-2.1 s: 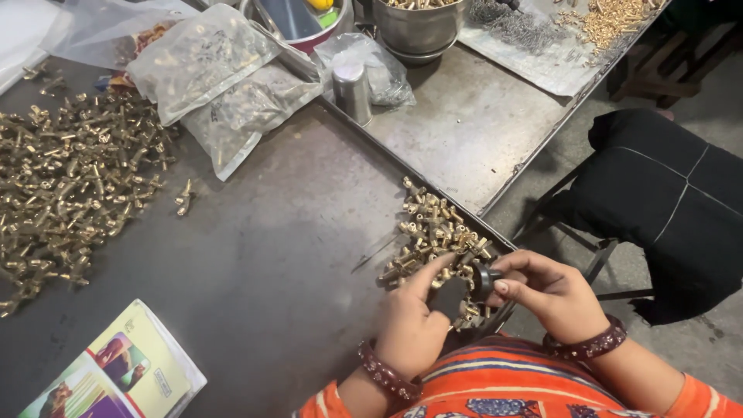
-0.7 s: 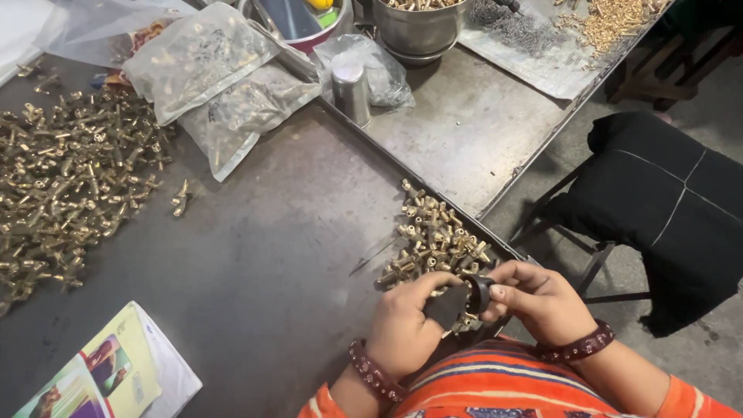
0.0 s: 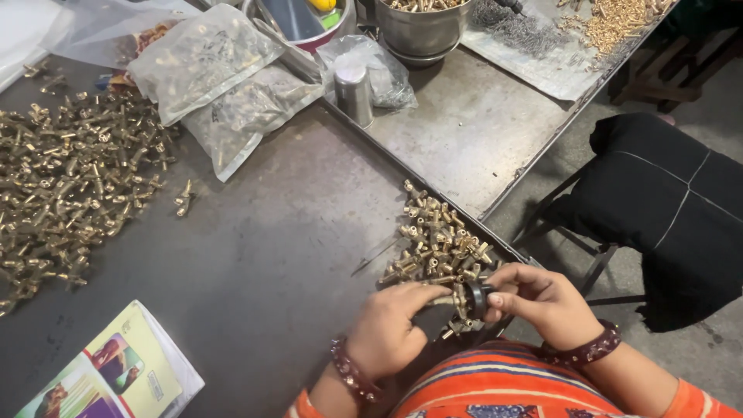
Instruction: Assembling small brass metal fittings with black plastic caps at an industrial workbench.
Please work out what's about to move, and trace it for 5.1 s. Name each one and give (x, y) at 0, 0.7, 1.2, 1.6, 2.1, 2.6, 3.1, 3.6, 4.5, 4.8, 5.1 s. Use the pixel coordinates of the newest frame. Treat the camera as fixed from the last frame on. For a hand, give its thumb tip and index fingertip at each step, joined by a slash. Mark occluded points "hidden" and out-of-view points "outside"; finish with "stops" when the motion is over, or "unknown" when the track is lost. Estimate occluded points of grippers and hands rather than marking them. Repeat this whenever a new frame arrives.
black plastic knob cap: (478, 301) (501, 272) (504, 273) (501, 271) (490, 276) (485, 282) (483, 289) (479, 283) (478, 288) (491, 271) (493, 273)
brass valve fitting: hidden hidden hidden (401, 215) (468, 273) (464, 281) (453, 279) (458, 280) (453, 282) (365, 274) (288, 271)
left hand: (419, 320)/(446, 288) (311, 227)/(324, 193) (385, 203)/(401, 193) (399, 232)/(405, 208) (446, 291)/(462, 270) (442, 294)/(461, 270) (450, 302)/(463, 267) (442, 288)/(451, 292) (436, 298)/(454, 268) (349, 288)/(358, 262) (263, 290)/(273, 262)
right hand: (497, 297)/(488, 287) (519, 271)/(512, 265) (523, 271)/(516, 264) (520, 274)/(513, 265) (509, 285)/(504, 268) (506, 288)/(497, 276) (504, 291)/(495, 277) (496, 297)/(496, 279) (496, 288)/(490, 277) (509, 274)/(503, 263) (511, 274)/(504, 263)

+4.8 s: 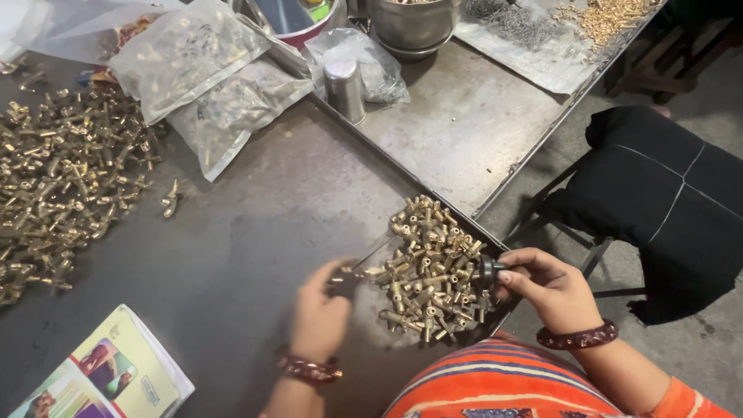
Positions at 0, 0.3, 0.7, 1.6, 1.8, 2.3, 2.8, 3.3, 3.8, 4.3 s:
notebook with colorful cover: (104, 374) (104, 374) (94, 375) (96, 370) (116, 368) (124, 374) (85, 375) (41, 376) (45, 390) (58, 372)
brass valve fitting: (362, 274) (284, 270) hidden hidden hidden hidden hidden hidden hidden hidden
left hand: (346, 288)/(355, 262) (258, 289)/(268, 261) (186, 314)/(160, 284) (156, 336)/(133, 302) (107, 346)/(55, 328) (97, 358)/(46, 372) unknown

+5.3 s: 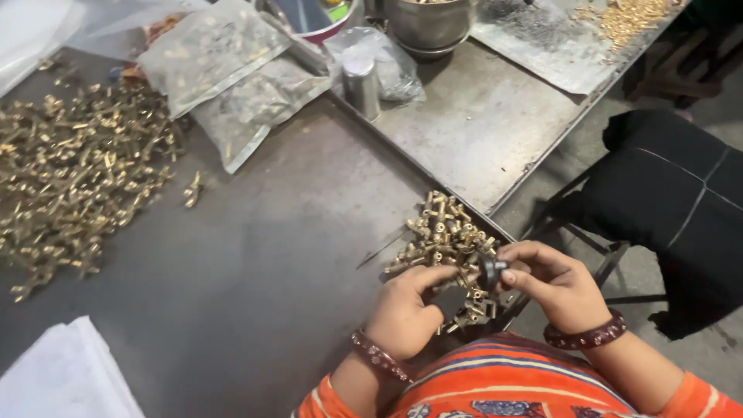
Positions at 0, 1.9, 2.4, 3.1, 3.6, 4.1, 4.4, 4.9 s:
black plastic knob cap: (490, 273) (476, 275) stops
notebook with colorful cover: (64, 377) hidden hidden (42, 359) (102, 372) (133, 412) (119, 398) (119, 398)
thin metal needle tool: (378, 251) (378, 251) (378, 251) (378, 251) (378, 251) (378, 251) (378, 251) (312, 249)
brass valve fitting: (462, 276) (445, 279) stops
right hand: (511, 276)/(503, 262) (493, 278)/(484, 268) stops

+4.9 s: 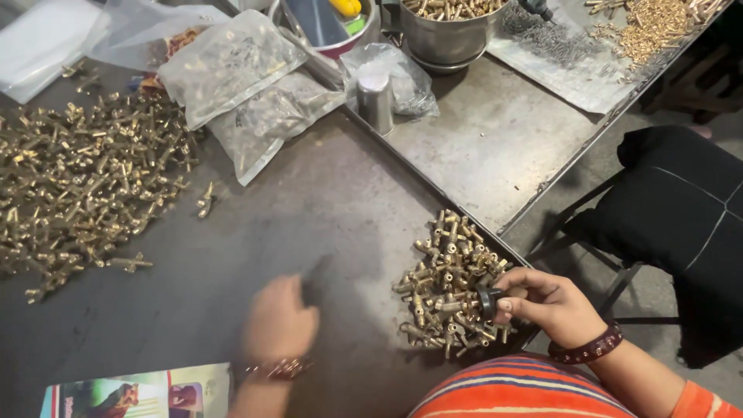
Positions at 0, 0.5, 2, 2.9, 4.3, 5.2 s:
black plastic knob cap: (489, 301) (480, 303) (501, 292) (485, 321) (479, 305) (476, 314)
brass valve fitting: (457, 302) (448, 308) (468, 306) (448, 353) (156, 220) (156, 220)
right hand: (507, 302)/(499, 290) (500, 304)/(492, 292) (524, 292)/(513, 277) (508, 328)/(499, 310) (499, 309)/(490, 294) (496, 316)/(485, 301)

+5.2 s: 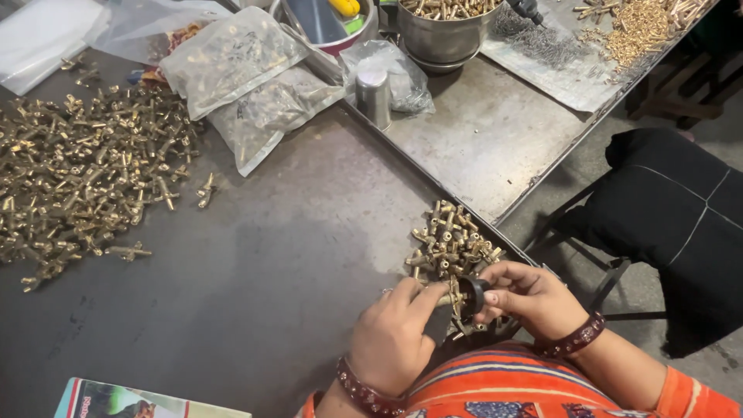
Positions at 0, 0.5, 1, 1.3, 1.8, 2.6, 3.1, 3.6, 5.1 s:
black plastic knob cap: (472, 295) (470, 299) (467, 301) (479, 284) (493, 274) (476, 289) (470, 289) (474, 290) (477, 295)
brass valve fitting: (450, 298) (446, 293) (443, 295) (431, 290) hidden hidden hidden hidden hidden
brass valve fitting: hidden hidden hidden hidden (414, 250) (452, 287) (447, 281) (446, 282) (182, 189)
brass valve fitting: hidden hidden hidden hidden hidden hidden (407, 276) (405, 274) (445, 296)
left hand: (421, 330)/(441, 285) (429, 318)/(442, 299) (431, 312)/(444, 288) (413, 304)/(424, 280) (391, 259)/(396, 236) (424, 313)/(444, 276) (436, 298)/(448, 291) (441, 297)/(446, 273) (442, 308)/(439, 292)
right hand: (491, 296)/(481, 283) (490, 304)/(484, 292) (491, 309)/(483, 296) (498, 289)/(489, 279) (513, 275)/(506, 268) (496, 291)/(486, 278) (492, 302)/(490, 284) (492, 293)/(486, 284) (496, 296)/(487, 286)

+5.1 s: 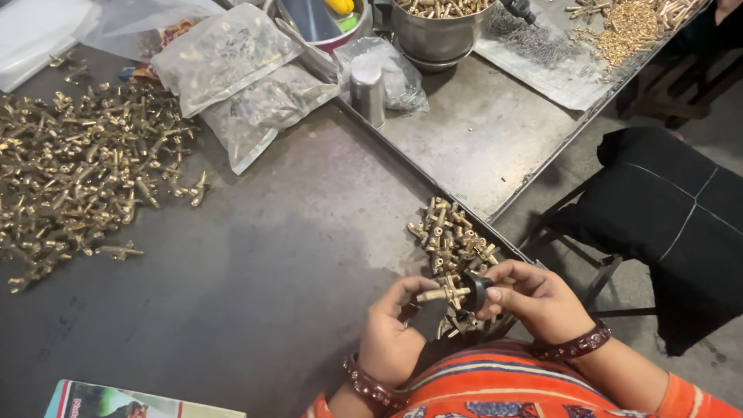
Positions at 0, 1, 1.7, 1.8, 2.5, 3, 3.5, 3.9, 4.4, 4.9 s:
black plastic knob cap: (475, 293) (466, 299) (492, 272) (488, 278) (479, 283) (470, 294) (460, 297) (476, 289) (487, 276) (473, 301)
brass valve fitting: (443, 294) (446, 301) (346, 240) (229, 162) hidden hidden hidden hidden hidden hidden
brass valve fitting: hidden hidden hidden hidden (422, 276) (445, 295) (440, 302) (428, 291) (129, 223) (129, 223)
brass valve fitting: hidden hidden hidden hidden hidden hidden hidden hidden (422, 317) (443, 305)
left hand: (441, 305)/(438, 289) (429, 293)/(443, 295) (333, 267)/(340, 241) (287, 223)/(288, 211) (409, 292)/(410, 266) (435, 313)/(445, 280) (425, 297)/(442, 294) (407, 296)/(413, 274) (392, 332)/(413, 307) (424, 324)/(434, 295)
right hand: (494, 294)/(485, 283) (493, 313)/(484, 298) (507, 282)/(503, 271) (507, 283)/(503, 273) (497, 288)/(491, 277) (490, 297)/(482, 286) (487, 308)/(483, 292) (494, 289)/(489, 281) (504, 279)/(499, 274) (493, 297)/(485, 290)

